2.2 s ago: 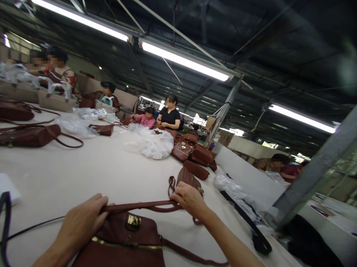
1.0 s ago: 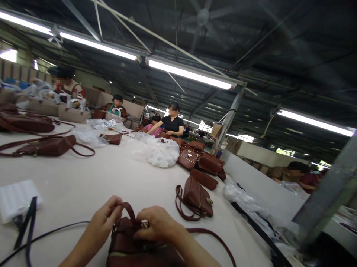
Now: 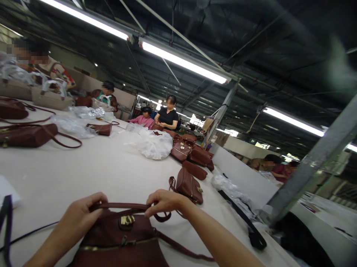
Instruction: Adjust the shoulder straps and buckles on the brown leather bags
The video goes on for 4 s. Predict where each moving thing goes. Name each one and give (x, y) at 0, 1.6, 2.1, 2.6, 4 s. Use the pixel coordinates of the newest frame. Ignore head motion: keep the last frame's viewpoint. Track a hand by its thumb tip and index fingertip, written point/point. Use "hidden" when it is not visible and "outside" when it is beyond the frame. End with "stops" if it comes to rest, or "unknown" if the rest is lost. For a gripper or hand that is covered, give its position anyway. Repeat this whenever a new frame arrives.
brown leather shoulder bag: (120, 243) (147, 234) (181, 195) outside (146, 210)
left hand: (103, 208)/(105, 209) (118, 214)/(118, 221) unknown
right hand: (144, 219)/(149, 217) (197, 171)/(196, 177) (224, 152)/(215, 161) (210, 144)/(213, 148) outside

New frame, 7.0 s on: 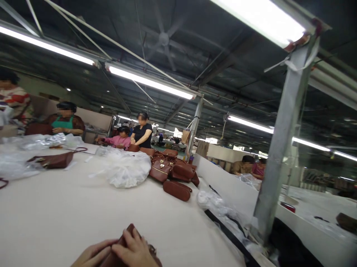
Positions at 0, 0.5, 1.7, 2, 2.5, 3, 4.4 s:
brown leather shoulder bag: (129, 249) outside outside outside outside hidden hidden
left hand: (113, 246)/(123, 242) (102, 259)/(106, 264) (80, 259)/(90, 239) (70, 253)/(72, 243) outside/(57, 255) unknown
right hand: outside/(114, 245) (139, 241)/(147, 240) outside/(151, 259) outside/(159, 259) (169, 257)/(169, 250) (152, 260)/(148, 254) (194, 169)/(194, 171)

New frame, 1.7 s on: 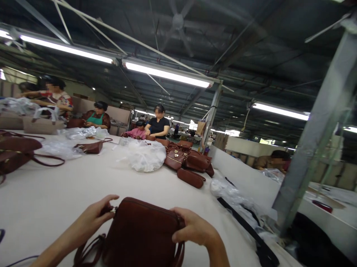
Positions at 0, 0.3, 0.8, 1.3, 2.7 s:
brown leather shoulder bag: (142, 234) (143, 235) (146, 239) (138, 250) (139, 214)
left hand: (116, 213)/(121, 202) (110, 206)/(110, 202) (99, 212)/(102, 206) unknown
right hand: (176, 243)/(166, 223) (179, 236)/(172, 225) (181, 225)/(181, 220) (166, 220)/(163, 216) (201, 152)/(201, 155)

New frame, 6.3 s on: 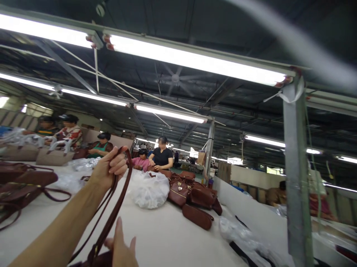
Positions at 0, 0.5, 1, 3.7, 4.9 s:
brown leather shoulder bag: (100, 260) (151, 178) (167, 188) (185, 214) (196, 254)

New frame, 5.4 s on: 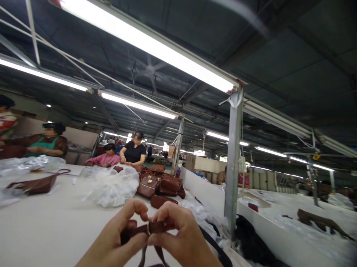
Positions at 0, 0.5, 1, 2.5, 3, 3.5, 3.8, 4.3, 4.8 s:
brown leather shoulder bag: (148, 231) (155, 209) (154, 206) (126, 253) outside outside outside outside outside
left hand: (149, 233)/(148, 223) (151, 217)/(147, 225) (154, 206)/(152, 211) (128, 240)/(132, 246) (99, 226)/(101, 224) (111, 225)/(116, 223) (114, 221)/(117, 220) (117, 240)/(121, 236) outside/(104, 262)
right hand: (141, 244)/(154, 230) (187, 193)/(180, 200) (218, 164)/(213, 177) (140, 264)/outside unknown

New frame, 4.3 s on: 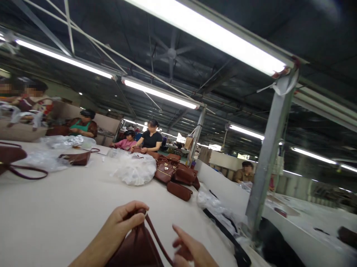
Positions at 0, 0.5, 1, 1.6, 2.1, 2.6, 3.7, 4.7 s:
brown leather shoulder bag: (136, 251) (140, 260) (139, 262) outside outside outside outside outside
left hand: (148, 216)/(150, 213) (132, 237)/(136, 230) (126, 246)/(123, 254) (119, 255)/(121, 256) (121, 261)/(127, 260) (117, 253)/(122, 256) (112, 264)/outside (116, 248)/outside

